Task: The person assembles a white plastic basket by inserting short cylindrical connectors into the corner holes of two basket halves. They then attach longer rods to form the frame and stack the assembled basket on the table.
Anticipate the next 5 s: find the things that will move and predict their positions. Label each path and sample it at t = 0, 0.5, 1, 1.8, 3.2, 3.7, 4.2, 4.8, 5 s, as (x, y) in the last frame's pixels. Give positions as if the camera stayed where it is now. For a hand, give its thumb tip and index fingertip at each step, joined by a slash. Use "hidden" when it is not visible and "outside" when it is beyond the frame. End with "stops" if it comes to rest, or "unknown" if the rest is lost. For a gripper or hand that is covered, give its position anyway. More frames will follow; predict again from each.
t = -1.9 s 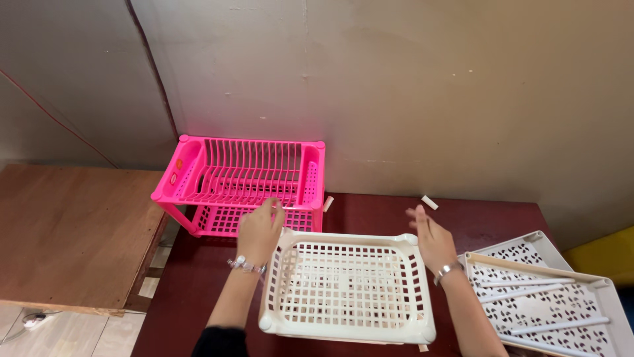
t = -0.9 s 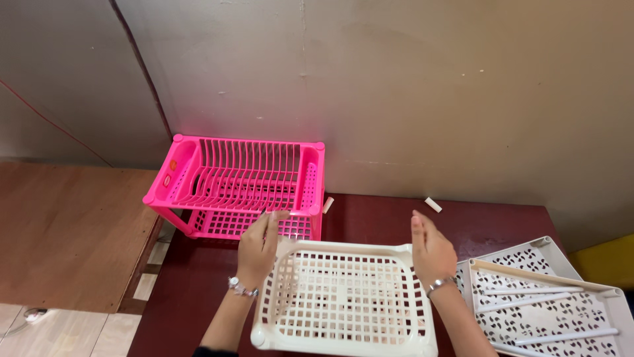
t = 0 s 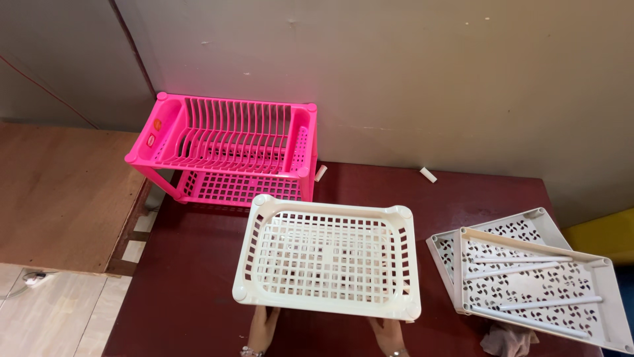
white three-tier plastic basket rack: (329, 260) (369, 243) (366, 220) (365, 226) (370, 227) stops
short white cylindrical connector: hidden hidden hidden (426, 308) (430, 302) (429, 309) (424, 296) stops
left hand: (277, 307)/(268, 285) (301, 295)/(299, 288) (308, 259)/(304, 252) (314, 249)/(299, 243) (392, 286)/(372, 281) stops
right hand: (373, 303)/(377, 298) (411, 303)/(414, 301) (428, 270)/(426, 265) (425, 315)/(434, 308) (428, 309)/(438, 302) (424, 310)/(429, 307) (420, 299)/(428, 293) (418, 296)/(433, 289) (417, 292)/(426, 296)

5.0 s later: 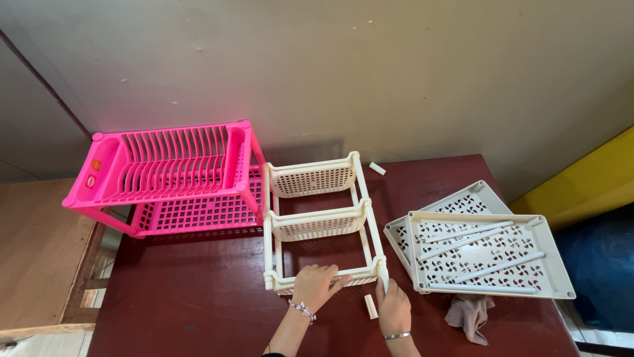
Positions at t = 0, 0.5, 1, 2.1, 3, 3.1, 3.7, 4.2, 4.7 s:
white three-tier plastic basket rack: (321, 224) (318, 220) (315, 215) (316, 213) (315, 215) (316, 215) (315, 212) (320, 212) (317, 218)
short white cylindrical connector: (383, 279) (387, 272) (398, 254) (394, 239) (387, 238) (389, 239) (393, 241) (387, 254) (387, 254)
short white cylindrical connector: (371, 306) (371, 306) (371, 306) (371, 306) (371, 306) (371, 306) (371, 306) (373, 303) (355, 308)
left hand: (349, 277)/(329, 280) (348, 273)/(330, 270) (344, 218)/(323, 203) (347, 219)/(327, 205) (347, 222)/(328, 205) (348, 222)/(328, 205) (347, 222)/(327, 204) (342, 219)/(324, 191) (275, 260)/(282, 254)
right hand: (379, 280)/(389, 281) (375, 280)/(393, 270) (379, 280)/(390, 273) (385, 275)/(394, 274) (388, 268)/(383, 274) (393, 265)/(377, 276) (383, 271)/(378, 282) (379, 294)/(390, 294) (354, 313)/(354, 305)

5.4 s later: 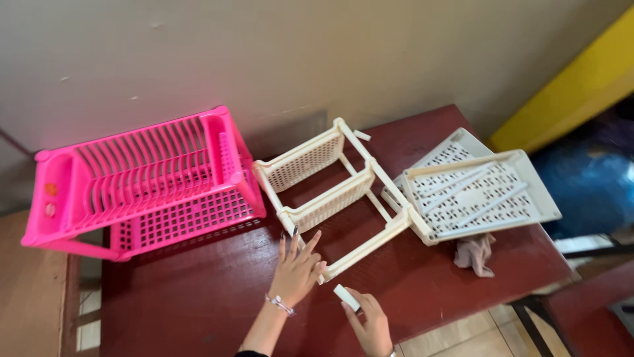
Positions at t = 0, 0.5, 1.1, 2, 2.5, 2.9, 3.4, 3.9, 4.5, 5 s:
white three-tier plastic basket rack: (330, 200) (331, 201) (330, 199) (329, 200) (331, 198) (335, 197) (332, 202) (339, 218) (308, 247) (256, 254)
short white cylindrical connector: (347, 297) (342, 291) (339, 284) (339, 286) (341, 286) (340, 282) (340, 282) hidden hidden hidden
left hand: (322, 265)/(314, 265) (336, 259)/(326, 261) (334, 256)/(325, 261) (335, 254)/(326, 262) (336, 256)/(326, 263) (339, 259)/(325, 267) (332, 212)/(317, 203) (334, 245)/(331, 236) (334, 288)/(328, 282) (284, 292)/(284, 287)
right hand: (345, 304)/(347, 288) (340, 298)/(347, 283) (344, 285)/(339, 286) (338, 291)/(349, 281) (337, 287)/(339, 286) (386, 241)/(392, 238) (394, 205)/(398, 189) (388, 209)/(393, 178) (394, 248)/(387, 210) (348, 248)/(341, 219)

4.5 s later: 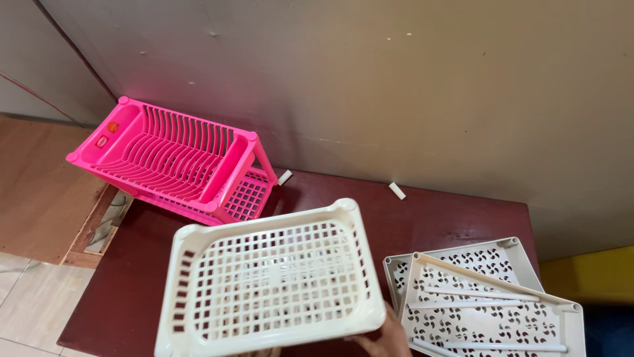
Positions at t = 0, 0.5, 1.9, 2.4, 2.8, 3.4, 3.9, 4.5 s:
white three-tier plastic basket rack: (272, 283) (225, 263) (215, 261) stops
short white cylindrical connector: (397, 190) (397, 190) (397, 190) (397, 190) (397, 190) (397, 190) (408, 190) (405, 208)
left hand: (281, 331)/(278, 323) (237, 307)/(239, 303) (352, 312)/(352, 302) (342, 223)/(329, 199) (324, 212)/(308, 191) (326, 215)/(309, 192) (323, 209)/(308, 189) (303, 191)/(290, 169)
right hand: (348, 336)/(363, 294) (302, 309)/(312, 276) (341, 279)/(358, 247) (401, 246)/(412, 224) (402, 227)/(413, 204) (399, 218)/(412, 190) (397, 213)/(409, 185) (409, 204)/(407, 196)

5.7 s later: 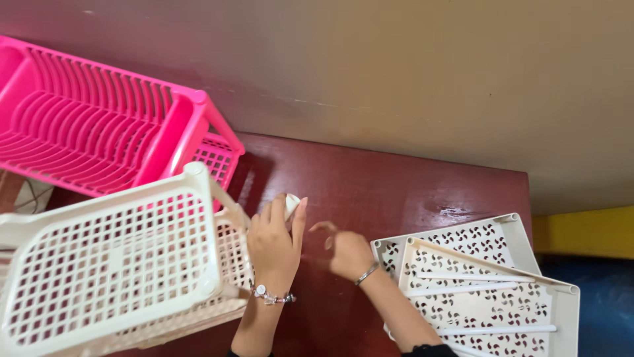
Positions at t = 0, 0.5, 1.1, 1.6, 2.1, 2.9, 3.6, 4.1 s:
white three-tier plastic basket rack: (124, 266) (106, 273) (193, 290) (249, 298) (294, 242) (291, 225) (329, 236) (317, 224)
short white cylindrical connector: hidden hidden hidden hidden (382, 257) (375, 288) (420, 278) (373, 304)
short white cylindrical connector: (290, 205) (262, 333) (87, 351) (172, 331) (205, 244) (309, 285) (233, 254) (224, 253)
left hand: (305, 204)/(289, 198) (254, 346)/(236, 328) outside/(76, 346) (163, 349)/(175, 331) (201, 251)/(205, 244) (314, 297)/(303, 282) (239, 266)/(235, 252) (218, 262)/(230, 255)
right hand: (306, 258)/(317, 228) (240, 306)/(236, 289) (287, 347)/(295, 321) (336, 346)/(342, 332) (358, 252)/(374, 252) (372, 262)/(353, 261) (412, 290)/(417, 267) (328, 336)/(365, 271)

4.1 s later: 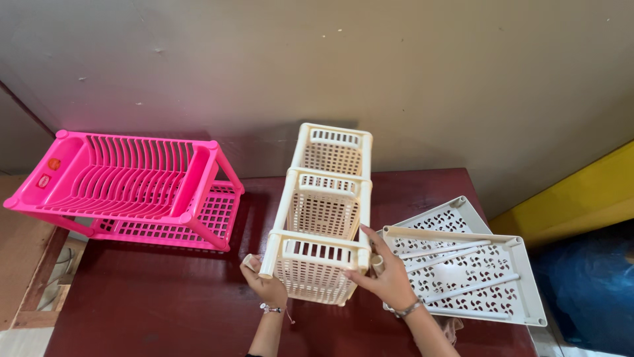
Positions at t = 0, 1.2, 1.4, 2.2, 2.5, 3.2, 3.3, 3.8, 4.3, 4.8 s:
white three-tier plastic basket rack: (323, 213) (308, 205) stops
short white cylindrical connector: (377, 264) (353, 285) (355, 291) (367, 300) (365, 300) (364, 296) (360, 292) (352, 287) (357, 279) (353, 279)
short white cylindrical connector: (252, 263) (311, 236) (316, 237) (321, 240) (321, 241) (320, 241) (320, 242) (318, 243) (320, 254) (321, 254)
left hand: (251, 261)/(259, 257) (316, 243)/(310, 233) (322, 247)/(312, 237) (324, 249)/(314, 238) (324, 250)/(315, 238) (324, 250)/(315, 239) (325, 250)/(315, 238) (325, 249)/(312, 242) (323, 260)/(310, 254) (328, 260)/(310, 255)
right hand: (346, 276)/(363, 226) (344, 289)/(357, 272) (346, 291)/(361, 280) (367, 293)/(376, 283) (366, 297)/(382, 292) (363, 301)/(372, 295) (355, 299)/(367, 296) (346, 291)/(359, 293) (351, 285)/(363, 284) (341, 284)/(363, 277)

